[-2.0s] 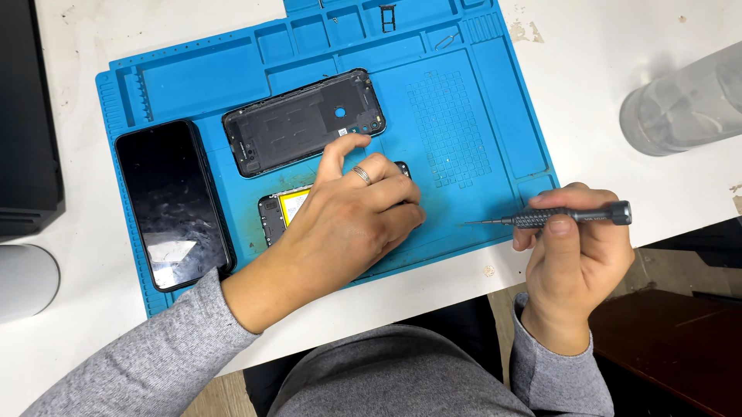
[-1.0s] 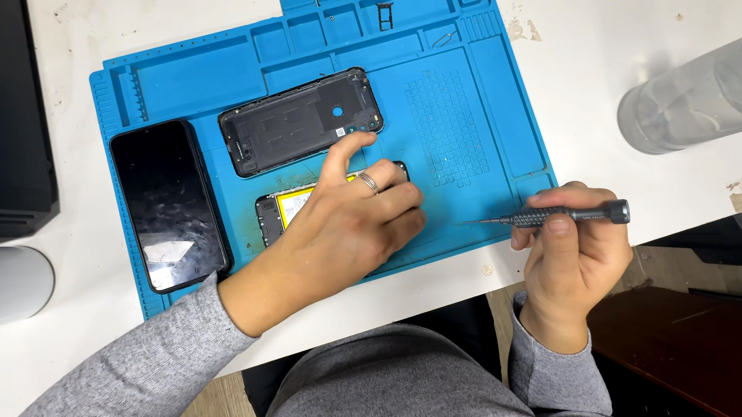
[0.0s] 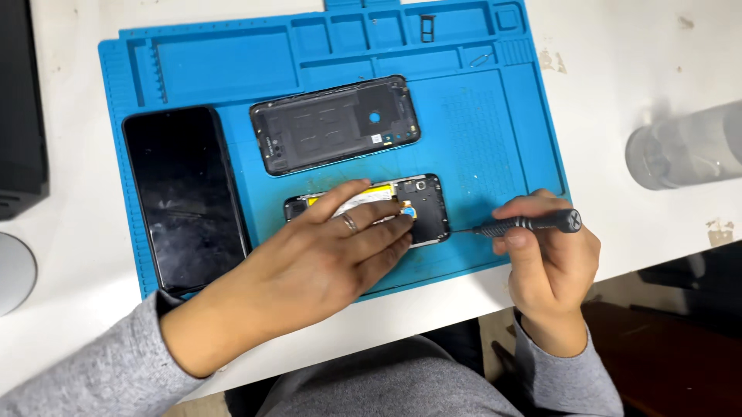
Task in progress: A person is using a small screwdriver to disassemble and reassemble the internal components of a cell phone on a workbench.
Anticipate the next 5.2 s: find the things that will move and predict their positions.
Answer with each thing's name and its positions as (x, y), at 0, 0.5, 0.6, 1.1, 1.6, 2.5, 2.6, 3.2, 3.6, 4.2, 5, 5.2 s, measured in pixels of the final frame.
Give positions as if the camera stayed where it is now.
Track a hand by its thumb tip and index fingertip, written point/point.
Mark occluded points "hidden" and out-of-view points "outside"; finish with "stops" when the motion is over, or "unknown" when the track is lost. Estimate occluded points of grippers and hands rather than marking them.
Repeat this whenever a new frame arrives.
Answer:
small gray precision screwdriver: (524, 226) (520, 228) (519, 228) (506, 240) (510, 220) (494, 230) (491, 225) (497, 223) (494, 230) (511, 233) (508, 224) (499, 237)
left hand: (393, 253)/(410, 241) (385, 252)/(395, 241) (386, 252)/(394, 243) (380, 251)/(393, 239) (374, 237)/(376, 247) (370, 243)/(373, 258) (368, 241)/(371, 258) (368, 241)/(371, 255) (371, 242)/(374, 257) (368, 239)/(379, 253) (373, 242)/(383, 251) (369, 240)/(377, 254)
right hand: (519, 227)/(503, 213) (521, 231)/(509, 216) (519, 230)/(508, 217) (493, 240)/(483, 233) (481, 192)/(520, 254) (517, 235)/(476, 222) (496, 223)/(502, 226) (496, 211)/(506, 227) (504, 228)/(481, 220) (477, 218)/(474, 218) (466, 221)/(461, 220) (500, 238)/(462, 233)

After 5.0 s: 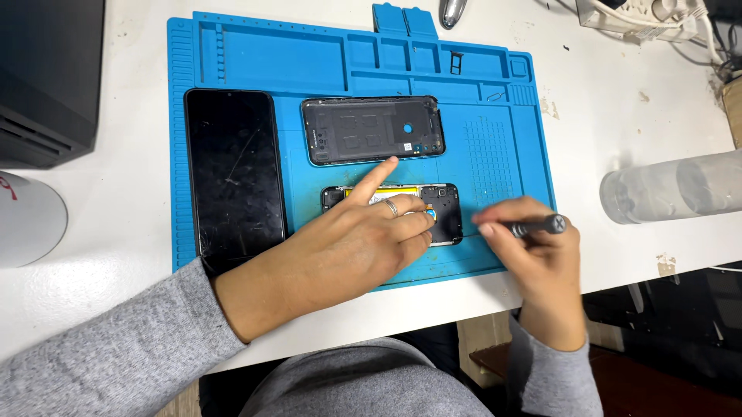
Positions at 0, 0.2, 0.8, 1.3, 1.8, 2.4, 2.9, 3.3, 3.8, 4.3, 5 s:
small gray precision screwdriver: (522, 228) (519, 235) (521, 228) (519, 234) (517, 238) (517, 217) (516, 244) (517, 241) (523, 233) (518, 250) (550, 217)
left hand: (405, 232)/(413, 242) (402, 231)/(407, 244) (410, 235)/(410, 245) (402, 231)/(409, 244) (409, 235)/(416, 239) (409, 236)/(414, 240) (405, 227)/(410, 237) (402, 226)/(408, 238) (397, 228)/(397, 246) (404, 222)/(404, 239) (400, 229)/(403, 243)
right hand: (485, 224)/(480, 222) (523, 234)/(483, 232) (500, 229)/(496, 234) (506, 226)/(509, 241) (521, 242)/(484, 233) (498, 214)/(481, 199) (512, 248)/(489, 234) (506, 238)/(495, 229) (503, 229)/(498, 228) (514, 249)/(496, 239) (558, 213)/(534, 216)

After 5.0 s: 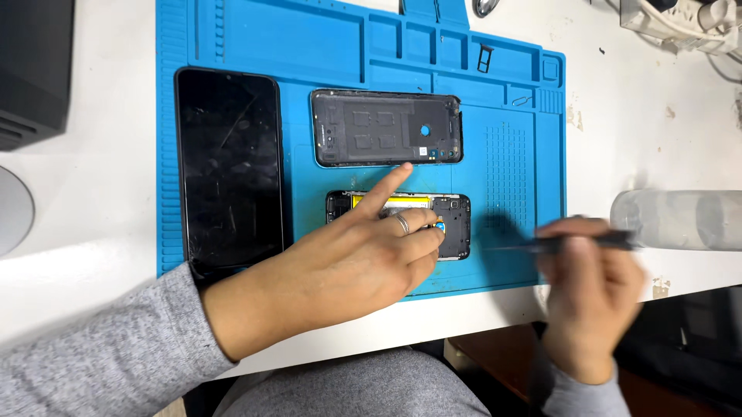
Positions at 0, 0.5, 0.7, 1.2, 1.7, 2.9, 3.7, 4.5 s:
small gray precision screwdriver: (565, 243) (638, 194) (643, 182) (636, 175) (643, 178) (656, 177) (658, 181) (659, 184)
left hand: (408, 243)/(410, 257) (428, 261)/(434, 261) (458, 272)/(463, 274) (426, 36)/(424, 57) (428, 32)/(434, 54) (474, 201)/(487, 202) (488, 241)/(482, 249) (497, 251)/(486, 248)
right hand: (574, 239)/(548, 240) (647, 187)/(612, 171) (655, 171)/(618, 166) (647, 164)/(615, 162) (655, 168)/(623, 168) (667, 163)/(629, 162) (668, 170)/(631, 168) (672, 172)/(631, 166)

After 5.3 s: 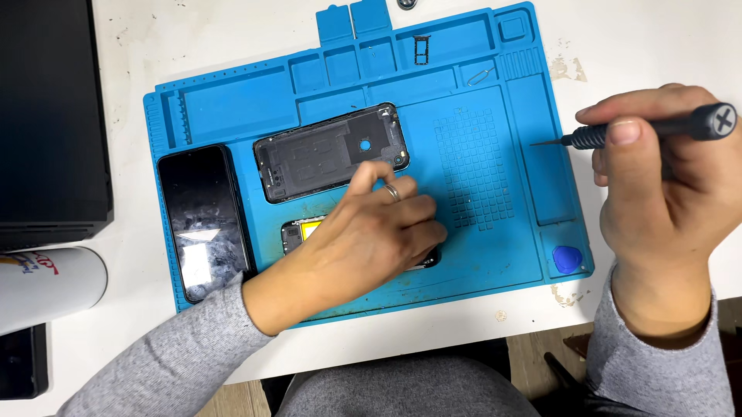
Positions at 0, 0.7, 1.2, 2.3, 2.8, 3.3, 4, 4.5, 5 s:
left hand: (425, 218)/(416, 244) (425, 234)/(418, 246) (425, 229)/(416, 241) (416, 220)/(398, 242) (409, 213)/(389, 242) (436, 227)/(404, 248) (434, 231)/(415, 247) (431, 235)/(424, 242) (425, 236)/(415, 251)

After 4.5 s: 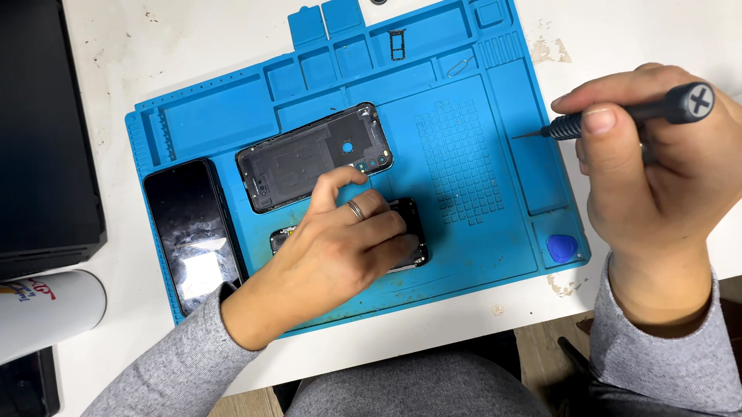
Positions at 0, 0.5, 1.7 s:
small gray precision screwdriver: (613, 119) (612, 120) (585, 130)
left hand: (414, 236)/(408, 244) (408, 237)/(399, 253) (318, 60)/(333, 71)
right hand: (604, 97)/(570, 104) (603, 100)/(569, 106) (581, 115)/(557, 115)

